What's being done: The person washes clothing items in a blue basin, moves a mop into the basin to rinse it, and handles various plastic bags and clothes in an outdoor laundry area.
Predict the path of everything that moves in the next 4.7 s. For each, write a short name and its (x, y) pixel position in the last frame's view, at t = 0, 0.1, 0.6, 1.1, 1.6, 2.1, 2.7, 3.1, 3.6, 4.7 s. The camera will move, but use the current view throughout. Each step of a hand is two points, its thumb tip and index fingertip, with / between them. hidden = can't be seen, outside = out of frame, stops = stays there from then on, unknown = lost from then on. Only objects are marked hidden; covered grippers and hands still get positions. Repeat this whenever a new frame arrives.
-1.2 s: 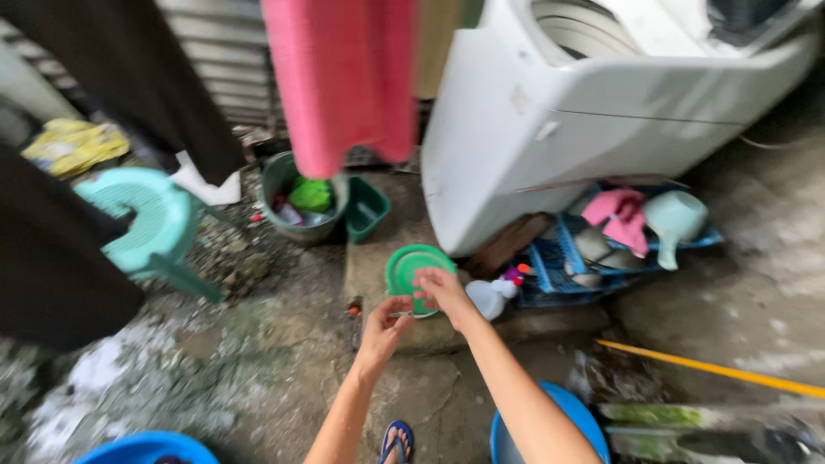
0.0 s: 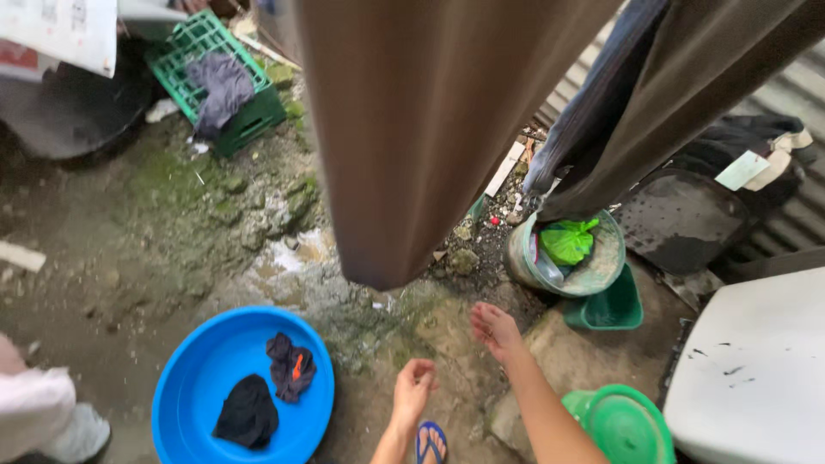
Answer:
mint green plastic stool: (478, 206) (478, 206) (478, 206) (525, 195) (487, 245) (496, 298) stops
black garment: (246, 414) (246, 414) (246, 414) (246, 414) (246, 414) (246, 414) (246, 414) (246, 414) (246, 414) (480, 368)
dark purple garment with orange print: (290, 366) (290, 366) (290, 366) (290, 366) (290, 366) (290, 366) (290, 366) (290, 366) (290, 366) (460, 330)
left hand: (433, 369)/(433, 363) (439, 358)/(440, 349) (460, 338)/(462, 332) (453, 339)/(454, 333) (450, 365)/(453, 357) (447, 383)/(448, 378) (353, 440)/(352, 434) outside (298, 462)/(292, 452) (434, 375)/(438, 345)
right hand: (482, 309)/(477, 303) (483, 286)/(478, 280) (490, 243)/(482, 245) (492, 217)/(476, 215) (507, 298)/(499, 299) (537, 359)/(520, 356) (396, 400)/(397, 398) (339, 401)/(338, 393) (329, 417)/(324, 402) (507, 350)/(500, 330)

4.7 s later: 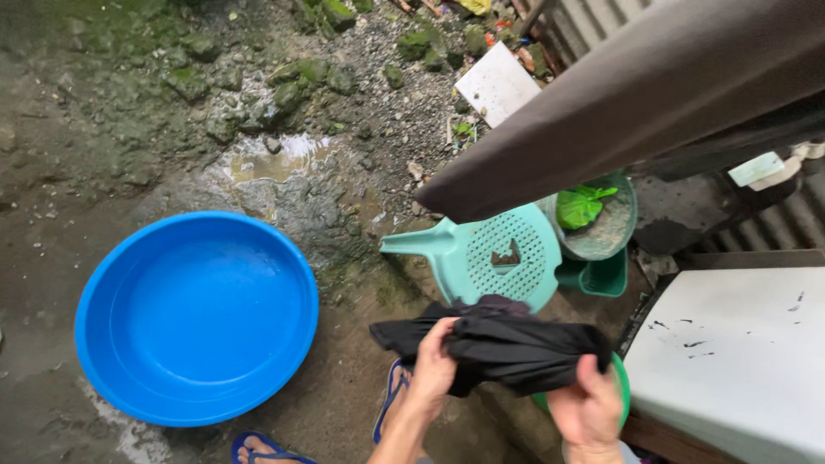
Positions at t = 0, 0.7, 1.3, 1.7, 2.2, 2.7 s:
large blue plastic basin: (196, 318) (196, 318) (196, 318) (188, 314) (60, 412) outside
black garment: (503, 351) (507, 271) (527, 268) stops
dark purple garment with orange print: (496, 308) (543, 262) hidden hidden hidden hidden
left hand: (457, 354)/(468, 322) (457, 309)/(453, 287) (291, 407)/(286, 401) (247, 418)/(235, 412) (224, 438)/(180, 428) (241, 440)/(198, 423)
right hand: (589, 357)/(570, 327) (530, 288)/(538, 280) (343, 333)/(348, 312) (297, 305)/(310, 282) (200, 396)/(208, 371) (244, 385)/(245, 369)

